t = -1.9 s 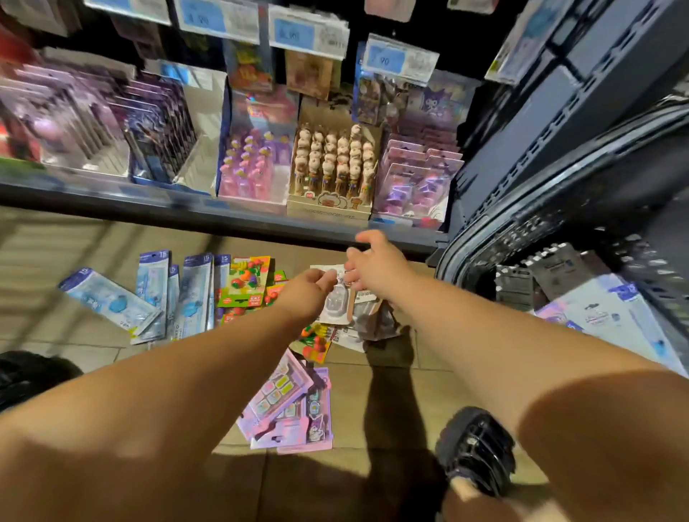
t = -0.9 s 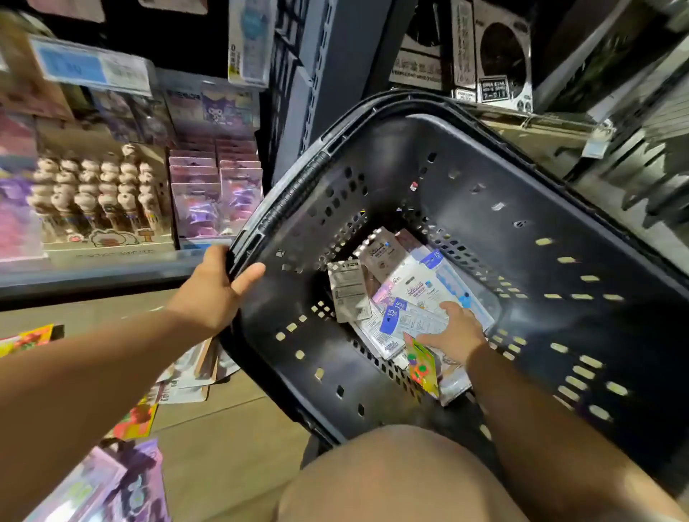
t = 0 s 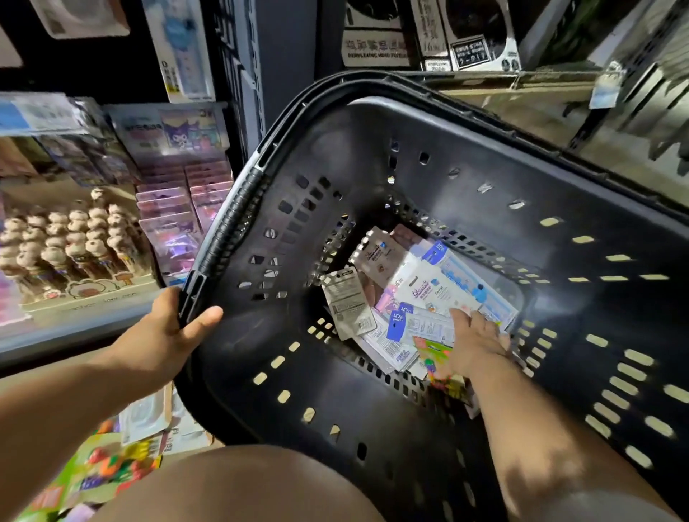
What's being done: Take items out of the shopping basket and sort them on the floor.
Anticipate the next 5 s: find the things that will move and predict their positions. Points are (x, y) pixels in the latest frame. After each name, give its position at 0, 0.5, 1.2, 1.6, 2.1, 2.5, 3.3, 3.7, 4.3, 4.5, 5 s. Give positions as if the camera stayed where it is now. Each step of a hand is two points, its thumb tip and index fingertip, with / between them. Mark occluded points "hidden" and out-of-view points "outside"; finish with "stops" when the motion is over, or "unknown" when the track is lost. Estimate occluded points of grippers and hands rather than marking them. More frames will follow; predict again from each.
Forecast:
black shopping basket: (431, 296) (430, 294) (434, 298) (437, 299) (435, 302) (449, 305) hidden hidden hidden hidden hidden
green fruit eraser pack: (436, 361) (429, 359) (426, 364) (430, 330) (417, 333) (402, 321) outside outside outside outside outside
blue ruler packs: (422, 326) (410, 328) (396, 337) (421, 277) (399, 285) (372, 278) outside outside outside outside outside
purple eraser pack: (425, 291) (425, 291) (425, 291) (457, 284) (428, 274) (409, 267) outside outside hidden hidden hidden
left hand: (219, 307)/(202, 302) (229, 295)/(205, 293) (220, 305)/(200, 308) (229, 300)/(210, 293) (222, 304)/(202, 300) (236, 299)/(215, 301) outside outside outside outside outside
right hand: (434, 377)/(455, 307) (434, 371)/(439, 338) (426, 373)/(425, 340) (424, 332)/(438, 322) (409, 332)/(422, 322) (399, 321)/(414, 293) outside outside outside outside outside

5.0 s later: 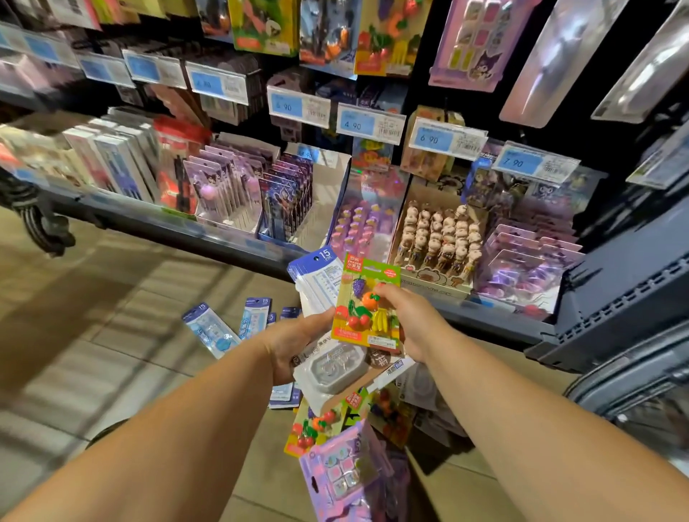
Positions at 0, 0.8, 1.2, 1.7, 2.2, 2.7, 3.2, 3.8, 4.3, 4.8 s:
green fruit eraser pack: (369, 303) (353, 316) (395, 363) (362, 372) stops
correction tape pack: (342, 368) (307, 389) (274, 402) (313, 384) (329, 369) (338, 341) (353, 351) (445, 369) (428, 358) (428, 358)
blue ruler packs: (319, 282) (291, 315) (264, 333) (284, 319) (292, 310) (284, 298) (279, 300) (312, 323) (341, 334) (346, 328)
purple eraser pack: hidden (317, 304) (288, 320) (307, 305) (305, 288) (280, 316) (264, 323) (274, 318) (303, 338) (308, 334)
left hand: (344, 312)/(352, 320) (302, 347)/(305, 356) (267, 361)/(278, 371) (300, 346)/(303, 348) (311, 328)/(310, 329) (310, 310)/(298, 313) (289, 307)/(277, 314) (304, 321)/(295, 324) (330, 328)/(327, 325) (326, 317)/(330, 322)
right hand: (369, 289)/(365, 294) (354, 306)/(347, 312) (386, 347)/(397, 356) (359, 319)/(360, 327) (321, 353)/(347, 328) (318, 346)/(357, 328) (339, 369)/(364, 326) (447, 377)/(461, 362) (378, 324)/(377, 332) (361, 339)/(367, 325)

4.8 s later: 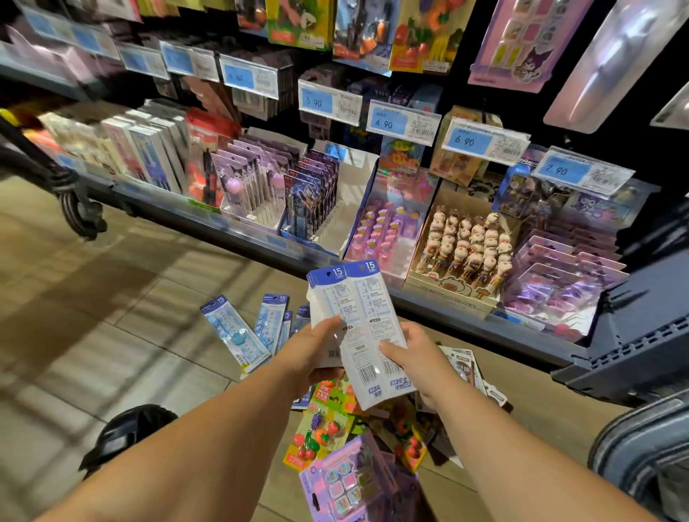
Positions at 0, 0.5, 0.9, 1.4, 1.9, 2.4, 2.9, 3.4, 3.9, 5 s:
blue ruler packs: (363, 332) (361, 311) (362, 326) (354, 344) (352, 377) (282, 333) stops
purple eraser pack: (323, 334) (325, 312) (313, 311) (313, 321) (256, 326) (282, 324) (341, 325) (358, 332) (358, 350) (390, 504)
left hand: (342, 317)/(346, 323) (355, 316)/(352, 319) (340, 312)/(335, 317) (343, 325)/(336, 328) (261, 326)/(264, 336) (280, 317)/(284, 328) (321, 311)/(334, 336) (367, 302)/(331, 294) (340, 322)/(351, 325) (397, 354)/(397, 364)
right hand: (378, 343)/(385, 329) (355, 366)/(365, 320) (367, 336)/(362, 332) (344, 381)/(358, 323) (353, 392)/(360, 389) (336, 345)/(334, 347) (356, 326)/(360, 319) (373, 310)/(357, 308) (370, 342)/(372, 329) (428, 309)/(421, 320)

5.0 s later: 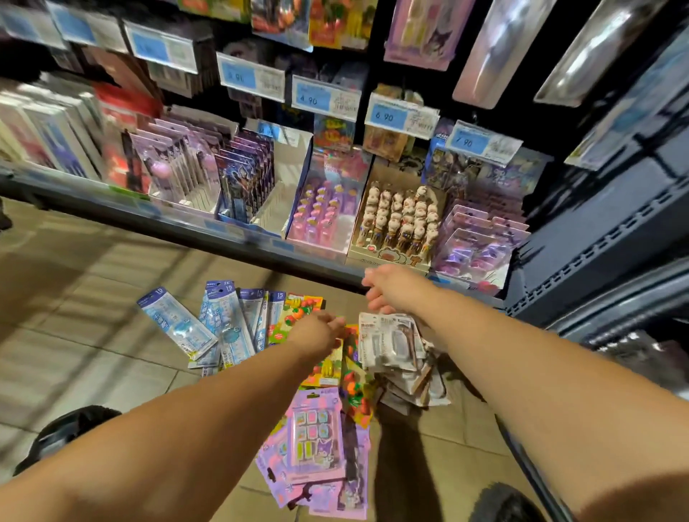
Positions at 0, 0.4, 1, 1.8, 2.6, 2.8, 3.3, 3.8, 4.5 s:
black shopping basket: (614, 366) (614, 366) outside outside outside outside outside outside outside
correction tape pack: hidden hidden hidden (679, 498) (684, 517) (677, 519) (660, 512) (662, 503) (669, 506)
left hand: (343, 317)/(344, 327) (486, 306)/(476, 310) (672, 352)/(620, 315) (645, 358)/(614, 331) (667, 356)/(583, 319) (636, 351)/(572, 319) (667, 359)/(589, 327) (667, 360)/(601, 330) outside/(633, 333)
right hand: (367, 273)/(363, 284) (515, 226)/(500, 243) outside outside outside outside outside (684, 506)/outside outside

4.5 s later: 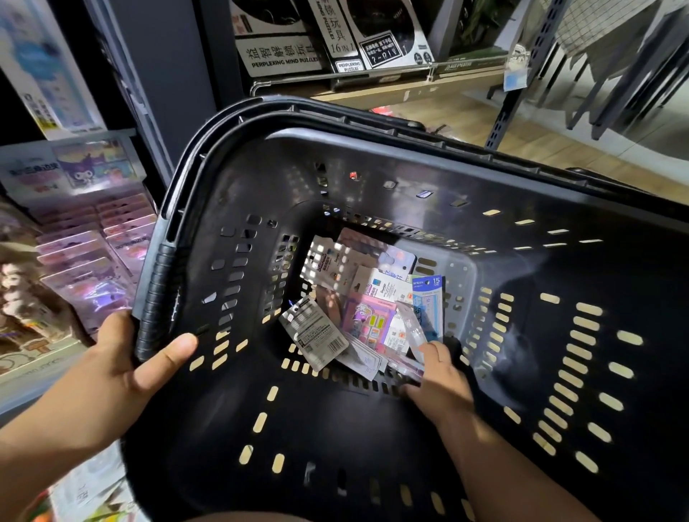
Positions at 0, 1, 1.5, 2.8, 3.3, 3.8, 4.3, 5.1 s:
correction tape pack: (413, 330) (426, 329) (420, 272) outside (49, 475) (56, 485) outside outside
correction tape pack: (403, 365) (403, 351) (355, 319) hidden hidden hidden hidden outside
purple eraser pack: hidden hidden (404, 350) outside outside outside outside outside
left hand: (174, 339)/(163, 321) (187, 339)/(169, 327) (172, 323)/(175, 318) outside outside outside outside outside
right hand: (403, 386)/(415, 349) (399, 343)/(411, 351) (377, 312)/(392, 317) outside (91, 457)/(112, 423) (94, 482)/(117, 451) outside (94, 428)/(113, 431)

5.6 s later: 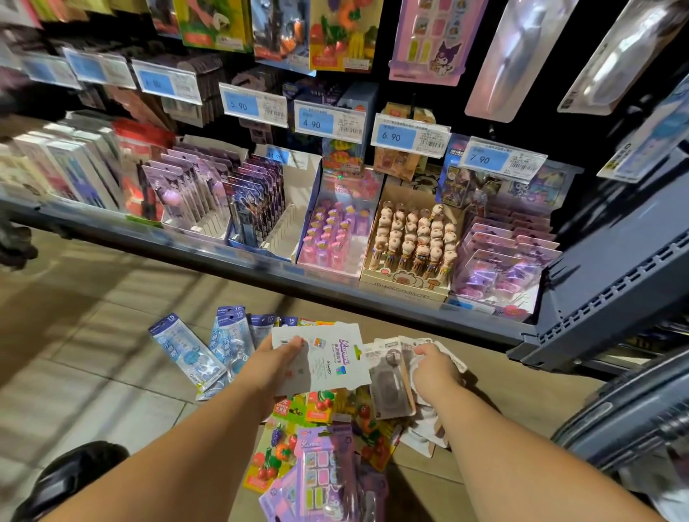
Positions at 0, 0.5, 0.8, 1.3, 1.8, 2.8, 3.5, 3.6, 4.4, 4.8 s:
black shopping basket: (635, 436) (635, 436) (635, 436) (635, 436) (635, 436) (635, 436) (635, 436) outside outside outside
purple eraser pack: (320, 358) (326, 356) (336, 338) (336, 332) (333, 406) (317, 463) hidden hidden hidden hidden
left hand: (302, 337)/(300, 333) (303, 335)/(302, 334) (334, 356)/(318, 321) (310, 329)/(320, 349) (304, 403)/(300, 416) (334, 371)/(331, 386) (675, 394)/(608, 366) outside/(640, 363) unknown
right hand: (425, 365)/(415, 348) (358, 333)/(354, 336) (364, 326)/(365, 309) (358, 313)/(355, 323) (354, 377)/(356, 376) (356, 335)/(358, 358) outside outside (647, 473)/(665, 466) (653, 498)/(666, 484)

